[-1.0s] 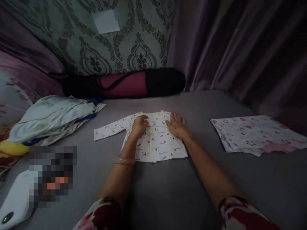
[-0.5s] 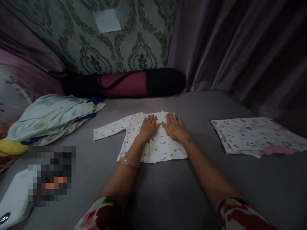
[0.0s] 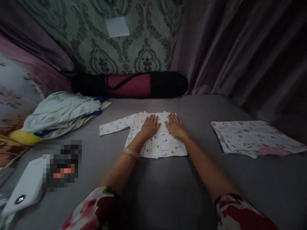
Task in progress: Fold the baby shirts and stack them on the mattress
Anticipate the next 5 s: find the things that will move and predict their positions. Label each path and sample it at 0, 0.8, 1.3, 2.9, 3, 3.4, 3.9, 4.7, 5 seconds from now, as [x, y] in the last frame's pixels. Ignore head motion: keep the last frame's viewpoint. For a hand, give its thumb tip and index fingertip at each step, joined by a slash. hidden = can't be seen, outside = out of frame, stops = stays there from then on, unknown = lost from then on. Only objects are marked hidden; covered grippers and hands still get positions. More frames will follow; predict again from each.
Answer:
left hand: [159, 124]/[157, 117] [146, 125]/[146, 119] [134, 120]/[133, 116] [106, 127]/[101, 129] [107, 127]/[101, 129] [106, 127]/[104, 128] [108, 109]/[107, 108] [133, 107]/[136, 110] [135, 130]/[134, 126]
right hand: [167, 122]/[169, 116] [159, 119]/[164, 113] [152, 120]/[157, 113] [158, 113]/[166, 110] [158, 114]/[166, 111] [147, 117]/[150, 111] [133, 120]/[135, 114] [159, 108]/[149, 114] [156, 107]/[151, 111]

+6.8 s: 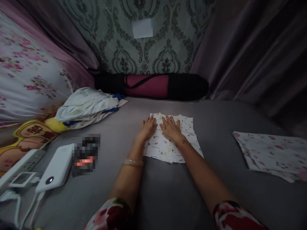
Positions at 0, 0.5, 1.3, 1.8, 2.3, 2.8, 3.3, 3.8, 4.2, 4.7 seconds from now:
left hand: [156, 124]/[156, 119] [155, 126]/[156, 120] [148, 122]/[148, 116] [146, 121]/[145, 116] unknown
right hand: [161, 124]/[163, 118] [167, 122]/[172, 116] [155, 121]/[156, 114] [148, 119]/[151, 113] [152, 118]/[154, 112] [157, 120]/[157, 114] [168, 119]/[172, 115] [182, 123]/[186, 118] [181, 136]/[180, 127] [201, 152]/[203, 156]

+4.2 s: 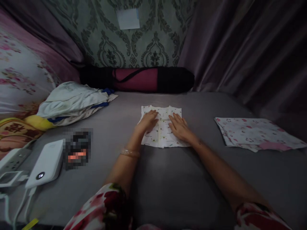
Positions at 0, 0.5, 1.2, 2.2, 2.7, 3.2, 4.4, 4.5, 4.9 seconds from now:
white patterned baby shirt: [162, 127] [161, 127] [162, 127] [163, 113] stops
left hand: [157, 120]/[158, 114] [137, 127]/[135, 125] [136, 140]/[141, 133] [143, 106]/[143, 108] [142, 110]/[140, 110] [142, 111]/[141, 111] [158, 111]/[160, 111] [160, 113]/[161, 111] [160, 115]/[159, 110]
right hand: [171, 124]/[170, 117] [189, 137]/[191, 140] [192, 140]/[182, 136] [182, 111]/[182, 112] [183, 111]/[182, 112] [183, 111]/[183, 115] [165, 114]/[163, 108] [161, 115]/[160, 109] [161, 116]/[160, 109]

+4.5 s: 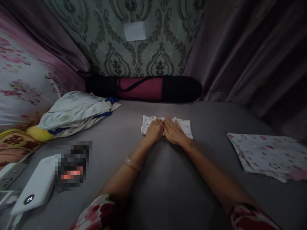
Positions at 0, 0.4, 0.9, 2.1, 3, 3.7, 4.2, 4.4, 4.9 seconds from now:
left hand: [164, 126]/[165, 123] [164, 128]/[163, 121] [164, 126]/[162, 121] [154, 124]/[149, 118] [166, 129]/[164, 122] [159, 120]/[158, 117] [148, 120]/[149, 117] [149, 120]/[149, 117] [148, 113]/[148, 112]
right hand: [165, 129]/[164, 121] [165, 130]/[163, 121] [169, 127]/[167, 120] [179, 126]/[182, 120] [169, 128]/[169, 121] [162, 129]/[162, 121] [184, 123]/[183, 120] [184, 123]/[182, 120] [189, 117]/[188, 117]

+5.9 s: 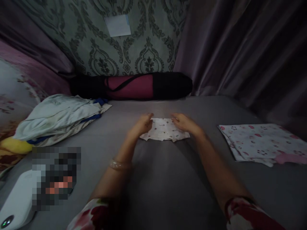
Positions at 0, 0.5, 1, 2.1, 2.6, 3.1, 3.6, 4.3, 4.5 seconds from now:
left hand: [151, 121]/[154, 116] [159, 127]/[157, 120] [156, 125]/[148, 119] [151, 124]/[147, 118] [160, 127]/[157, 120] [153, 122]/[153, 119] [159, 127]/[157, 121] [147, 125]/[144, 119] [143, 125]/[138, 119]
right hand: [173, 120]/[169, 119] [162, 128]/[160, 120] [163, 126]/[170, 118] [171, 122]/[175, 117] [164, 126]/[165, 119] [153, 127]/[155, 120] [162, 127]/[163, 120] [176, 130]/[178, 122] [180, 128]/[179, 122]

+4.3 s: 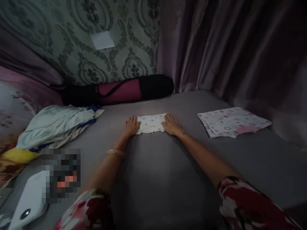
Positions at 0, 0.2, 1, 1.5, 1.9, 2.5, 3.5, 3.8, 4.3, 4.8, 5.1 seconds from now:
white patterned baby shirt: [152, 123] [150, 123] [151, 124] [179, 114] [235, 116] [234, 122] [237, 121] [237, 121] [237, 121] [237, 121] hidden
left hand: [139, 122]/[136, 117] [136, 122]/[130, 118] [136, 122]/[133, 123] [166, 108]/[162, 108] [218, 110]/[213, 111] unknown
right hand: [163, 122]/[165, 116] [167, 120]/[166, 115] [170, 122]/[169, 119] [201, 113]/[200, 114] [262, 109]/[264, 108] [272, 108]/[274, 108] [221, 116]/[225, 114] stops

